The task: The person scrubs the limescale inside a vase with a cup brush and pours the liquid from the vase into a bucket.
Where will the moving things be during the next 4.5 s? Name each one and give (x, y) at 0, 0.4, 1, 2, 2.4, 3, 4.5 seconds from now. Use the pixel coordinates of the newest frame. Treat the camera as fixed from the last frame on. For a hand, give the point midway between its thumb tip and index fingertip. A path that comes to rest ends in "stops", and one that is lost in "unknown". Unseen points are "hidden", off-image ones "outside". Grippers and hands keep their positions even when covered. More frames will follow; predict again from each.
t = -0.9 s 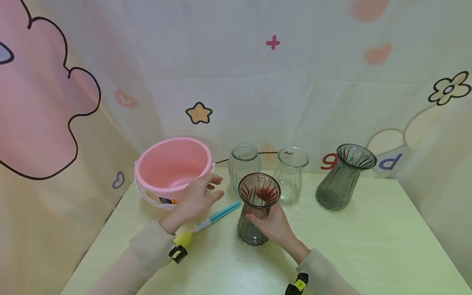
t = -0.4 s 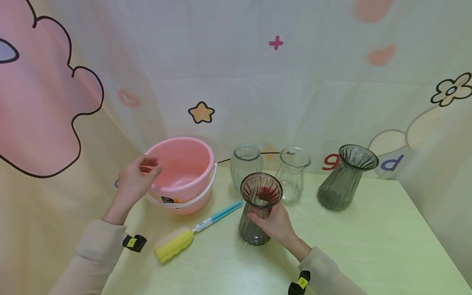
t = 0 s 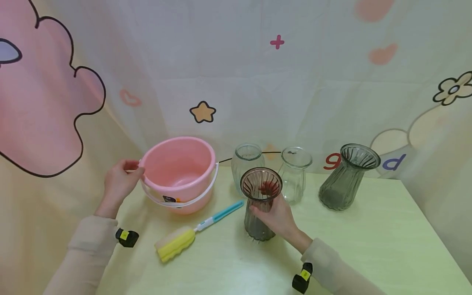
pink and gray ribbed glass vase: (260, 206) (257, 179) (247, 141) (225, 127) (224, 131) (228, 126) (296, 206)
left hand: (148, 164) (150, 166) (151, 166) (150, 166) (151, 165) (176, 149) (292, 203)
right hand: (257, 192) (248, 167) (226, 142) (208, 141) (207, 139) (215, 125) (291, 195)

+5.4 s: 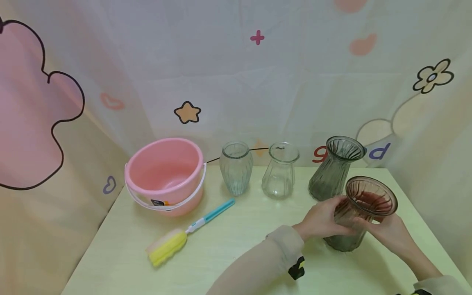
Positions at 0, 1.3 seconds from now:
pink and gray ribbed glass vase: (355, 216) (374, 217)
right hand: (352, 202) (374, 205)

